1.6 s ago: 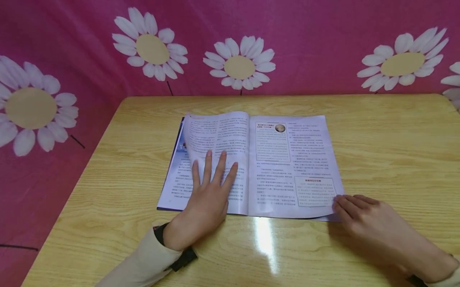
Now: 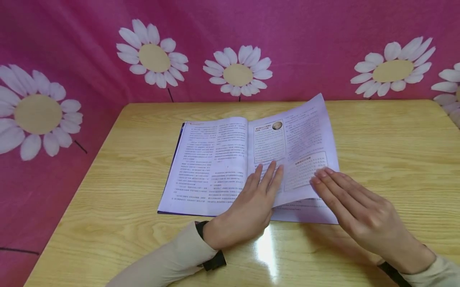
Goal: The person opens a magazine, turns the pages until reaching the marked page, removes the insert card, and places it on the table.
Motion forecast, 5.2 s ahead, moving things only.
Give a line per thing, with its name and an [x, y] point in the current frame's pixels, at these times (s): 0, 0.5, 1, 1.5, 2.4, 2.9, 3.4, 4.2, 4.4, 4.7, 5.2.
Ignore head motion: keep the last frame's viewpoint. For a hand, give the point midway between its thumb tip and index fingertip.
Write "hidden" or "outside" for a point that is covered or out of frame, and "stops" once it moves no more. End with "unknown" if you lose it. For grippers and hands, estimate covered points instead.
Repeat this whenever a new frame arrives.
left hand: [276, 186] [272, 179] [255, 175] [241, 176] [226, 173] [213, 172] [200, 181] [251, 190] [264, 190] [275, 188] [272, 183]
right hand: [322, 186] [322, 185] [324, 186] [320, 197] [328, 209] [332, 211] [323, 201] [316, 184] [314, 180] [308, 179] [309, 181]

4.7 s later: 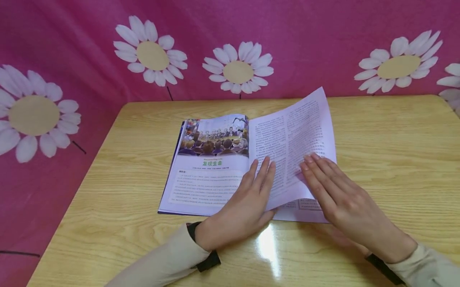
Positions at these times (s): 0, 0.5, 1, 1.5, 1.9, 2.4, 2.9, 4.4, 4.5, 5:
left hand: [277, 186] [273, 182] [275, 182] [266, 176] [242, 171] [227, 165] [218, 178] [216, 187] [213, 187] [216, 192]
right hand: [311, 176] [312, 179] [317, 180] [327, 178] [330, 183] [333, 191] [328, 207] [344, 214] [344, 214] [341, 209]

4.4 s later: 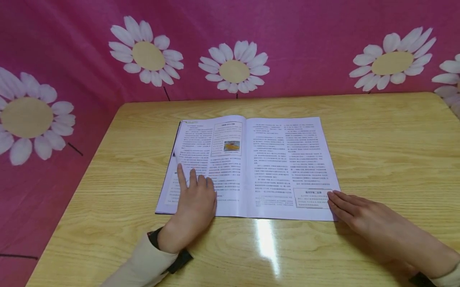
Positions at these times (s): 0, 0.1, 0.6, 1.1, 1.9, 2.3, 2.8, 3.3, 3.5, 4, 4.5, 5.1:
left hand: [214, 186] [210, 187] [214, 191] [244, 194] [254, 198] stops
right hand: [340, 211] [340, 211] [337, 206] [338, 207] [340, 210] [339, 209] [339, 211] [334, 210] [336, 211] [325, 203] [324, 185] [310, 180]

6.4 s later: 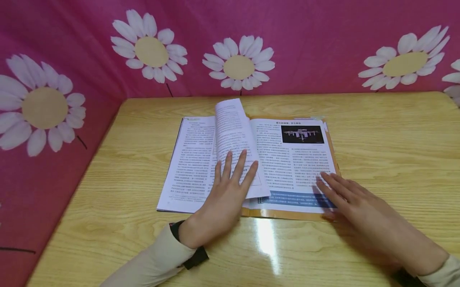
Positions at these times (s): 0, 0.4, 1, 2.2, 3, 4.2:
left hand: [248, 178] [241, 173] [240, 172] [247, 189] [267, 188] [249, 175]
right hand: [317, 196] [322, 202] [325, 203] [316, 196] [317, 180] [318, 176]

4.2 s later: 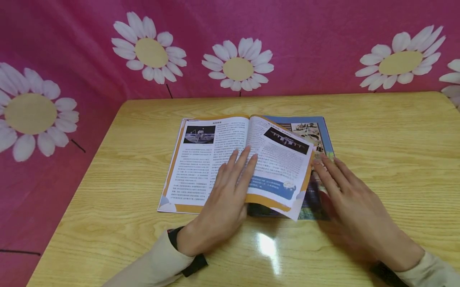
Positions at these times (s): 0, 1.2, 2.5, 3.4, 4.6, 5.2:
left hand: [248, 174] [219, 166] [206, 172] [248, 196] [252, 202] unknown
right hand: [316, 175] [338, 177] [333, 178] [320, 175] [288, 149] [286, 148]

